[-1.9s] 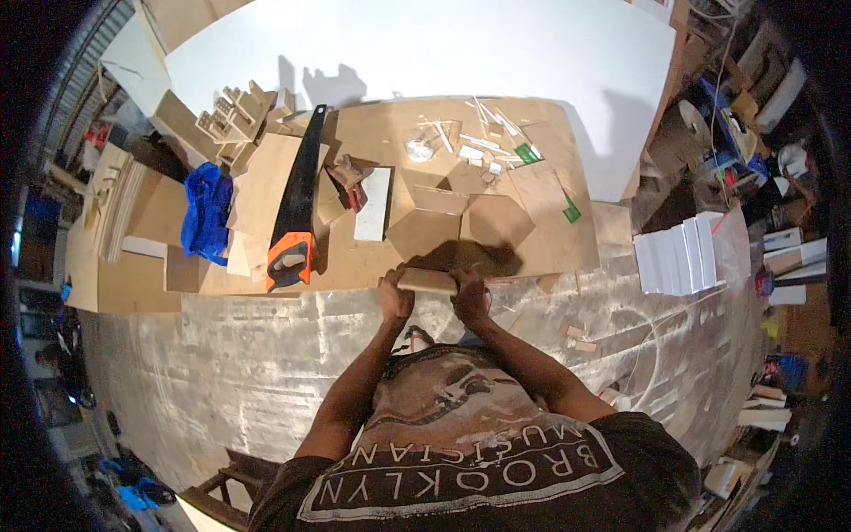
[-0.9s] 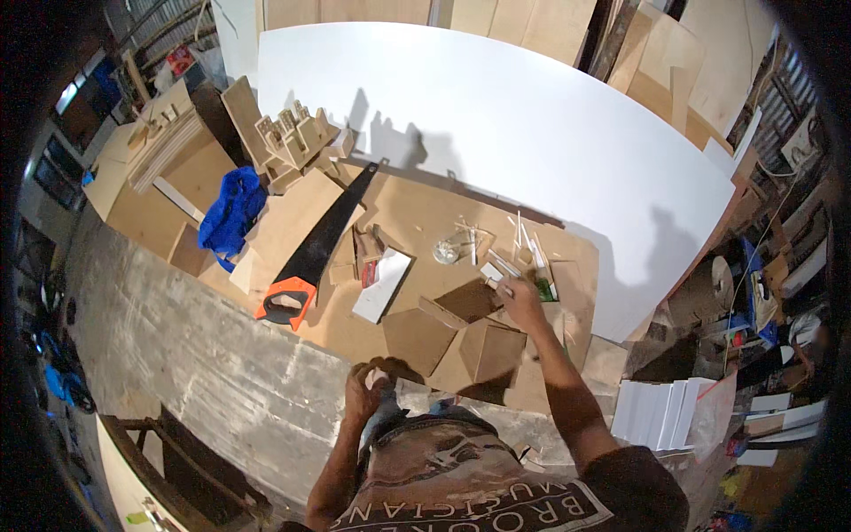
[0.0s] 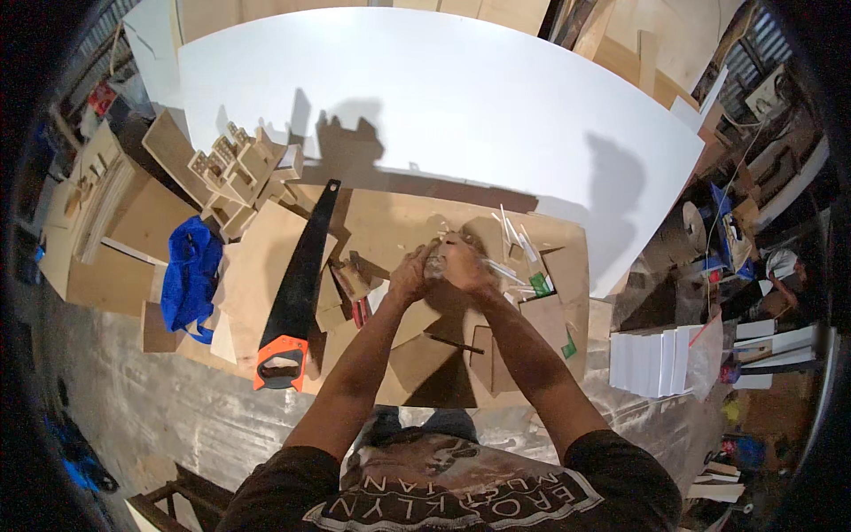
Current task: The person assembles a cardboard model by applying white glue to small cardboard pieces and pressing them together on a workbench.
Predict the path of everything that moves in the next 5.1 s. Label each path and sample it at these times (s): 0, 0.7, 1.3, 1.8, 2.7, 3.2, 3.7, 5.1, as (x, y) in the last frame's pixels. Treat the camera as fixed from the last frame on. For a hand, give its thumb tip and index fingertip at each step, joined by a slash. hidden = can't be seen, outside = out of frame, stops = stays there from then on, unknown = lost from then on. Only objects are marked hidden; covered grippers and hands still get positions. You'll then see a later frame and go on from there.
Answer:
hexagonal cardboard base with upright wall: (431, 366) (431, 366) (441, 361) (440, 366) (445, 358) (441, 375) (445, 388) (447, 381)
thin white glue applicator stick: (443, 243) (438, 264) (514, 335) (469, 425) (473, 386) (469, 395) (452, 418) (432, 404)
left hand: (436, 279)/(437, 241) (437, 276)/(437, 241) (401, 336)/(402, 324) (415, 364)/(418, 335) (415, 344)/(421, 323) (413, 364)/(415, 342) (416, 400)/(434, 387) (413, 387)/(435, 384)
right hand: (445, 256)/(438, 249) (450, 270)/(447, 267) (531, 316)/(525, 316) (472, 433)/(470, 434) (478, 395)/(476, 395) (473, 405)/(470, 402) (446, 426)/(445, 426) (426, 401)/(425, 403)

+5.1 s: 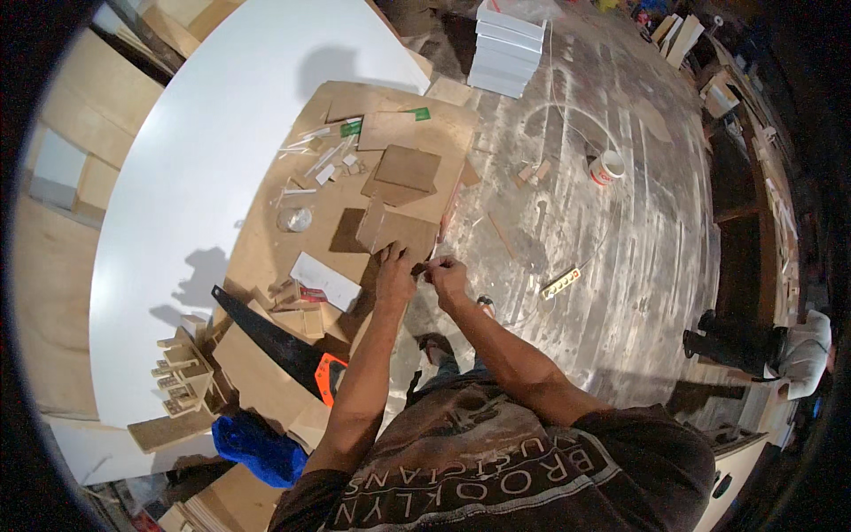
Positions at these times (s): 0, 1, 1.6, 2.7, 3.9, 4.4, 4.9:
thin white glue applicator stick: (431, 259) (440, 241) (439, 232) (436, 257) (336, 169) (300, 200) (298, 205)
left hand: (406, 272)/(407, 250) (419, 276)/(407, 250) (415, 276)/(406, 248) (418, 281)/(408, 249) (357, 273)/(357, 274) (321, 216)/(285, 203) (318, 223)/(288, 209)
right hand: (427, 264)/(429, 266) (436, 238)/(446, 246) (429, 236)/(437, 245) (431, 262)/(431, 264) (349, 158)/(346, 153) (313, 208)/(309, 204) (306, 205)/(302, 203)

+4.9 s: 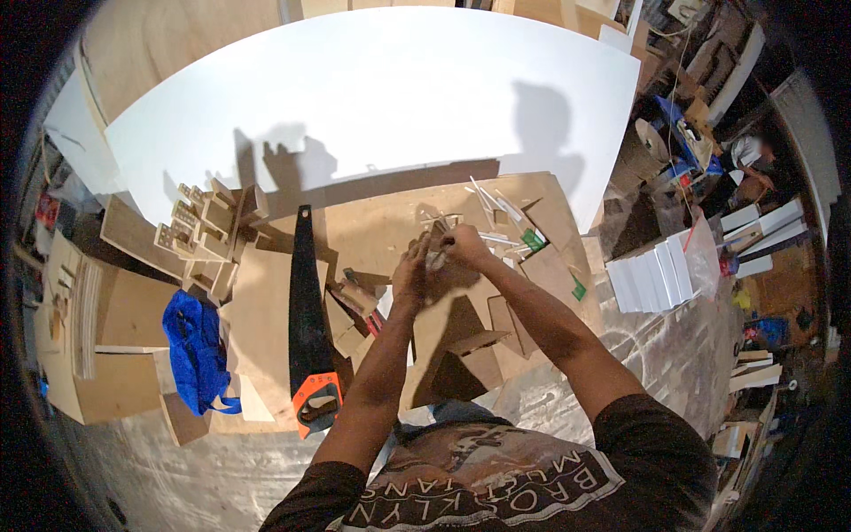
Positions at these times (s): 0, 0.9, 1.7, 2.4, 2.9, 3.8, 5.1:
thin white glue applicator stick: (441, 242) (529, 390) (461, 396) (474, 397) (475, 382) (485, 380) (492, 381)
left hand: (437, 273)/(433, 237) (432, 390)/(441, 376) (429, 387)/(453, 373) stops
right hand: (447, 251)/(445, 243) (527, 407)/(529, 406) (450, 404)/(453, 401) (467, 402)/(467, 401) (468, 389)/(471, 389) (476, 387)/(482, 385) (481, 387)/(489, 386)

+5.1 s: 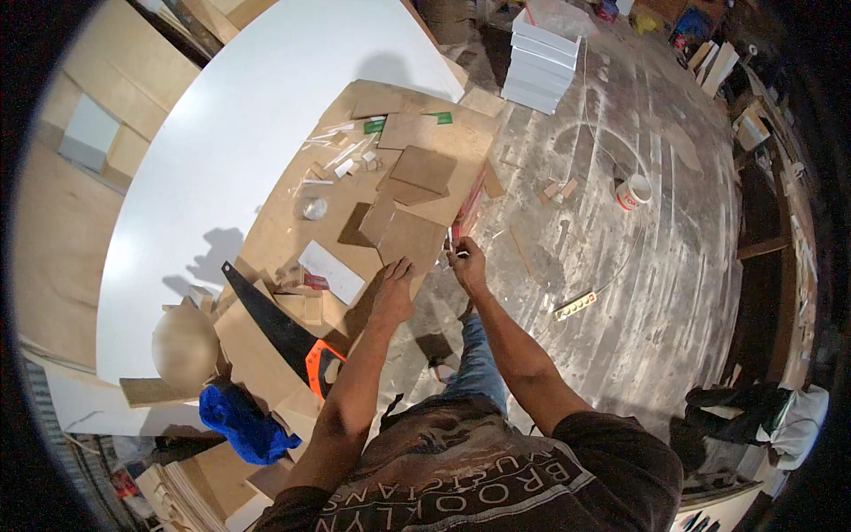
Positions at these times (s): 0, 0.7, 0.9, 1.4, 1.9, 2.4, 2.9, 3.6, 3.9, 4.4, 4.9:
thin white glue applicator stick: (451, 241) (446, 262) (442, 270) (439, 269) (447, 258) (447, 249) (446, 240) (446, 242) (445, 239) (449, 239) (456, 240)
right hand: (448, 254)/(453, 246) (447, 272)/(449, 266) (445, 280)/(448, 275) (441, 286)/(444, 281) (445, 271)/(448, 269) (443, 262)/(447, 260) (441, 252)/(446, 251) (437, 250)/(444, 252) (439, 248)/(445, 248) (445, 244)/(449, 246) (449, 249)/(455, 247)

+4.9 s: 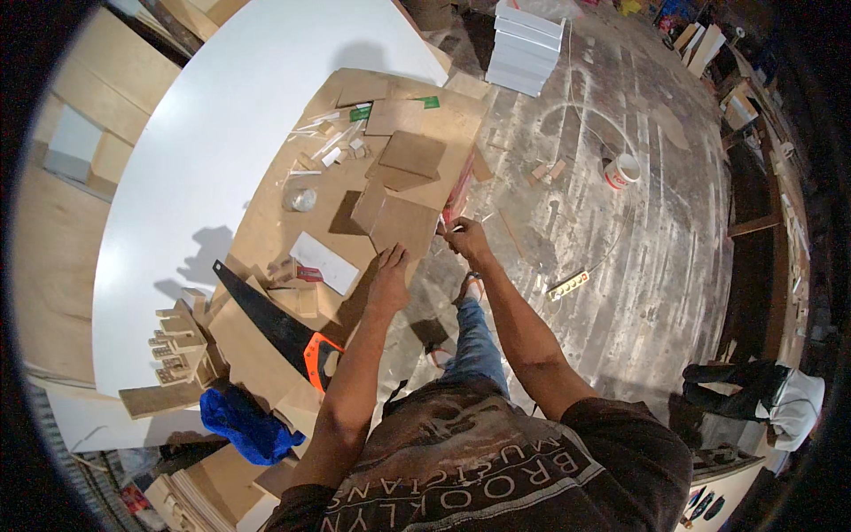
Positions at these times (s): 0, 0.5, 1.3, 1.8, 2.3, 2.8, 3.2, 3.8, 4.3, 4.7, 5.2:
rectangular brown cardboard piece: (412, 154) (412, 154) (412, 154) (412, 154) (412, 154) (407, 154) (400, 159) (433, 205) (451, 267) (457, 310) (438, 284)
thin white glue applicator stick: (445, 225) (433, 262) (438, 228) (431, 263) (483, 267) (440, 152) (412, 127) (460, 170) (498, 216) (480, 234) (472, 223)
left hand: (398, 286)/(402, 255) (399, 288)/(401, 254) (398, 286)/(401, 254) (400, 283)/(402, 253) (400, 278)/(402, 252) (396, 281)/(395, 258) (396, 311)/(383, 288) (425, 268)/(415, 254) (445, 287)/(448, 281) (443, 313)/(446, 318) (418, 294)/(427, 270)
right hand: (439, 234)/(446, 232) (439, 272)/(442, 266) (434, 234)/(444, 233) (433, 270)/(436, 264) (484, 272)/(485, 267) (440, 170)/(446, 142) (413, 184)/(412, 135) (441, 239)/(457, 172) (484, 260)/(504, 211) (473, 277)/(481, 236) (473, 252)/(481, 215)

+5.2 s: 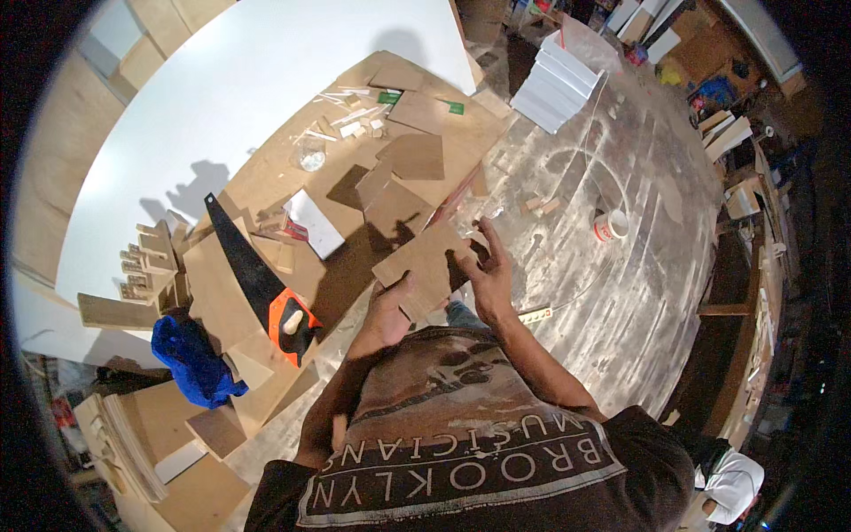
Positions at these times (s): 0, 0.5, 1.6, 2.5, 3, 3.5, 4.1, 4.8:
thin white glue applicator stick: (472, 225) (481, 230) (506, 216) (475, 247) (477, 254) (474, 234) (477, 268) (478, 234)
left hand: (405, 273)/(418, 255) (408, 270)/(414, 254) (423, 276)/(421, 256) (407, 260)/(411, 247) (395, 257)/(399, 246) (399, 264)/(406, 251) (400, 268)/(407, 256) (406, 267)/(411, 253)
right hand: (465, 250)/(482, 221) (493, 240)/(492, 233) (504, 232)/(500, 223) (489, 256)/(487, 252) (494, 260)/(492, 253) (494, 243)/(492, 238) (495, 267)/(490, 264) (499, 242)/(492, 237)

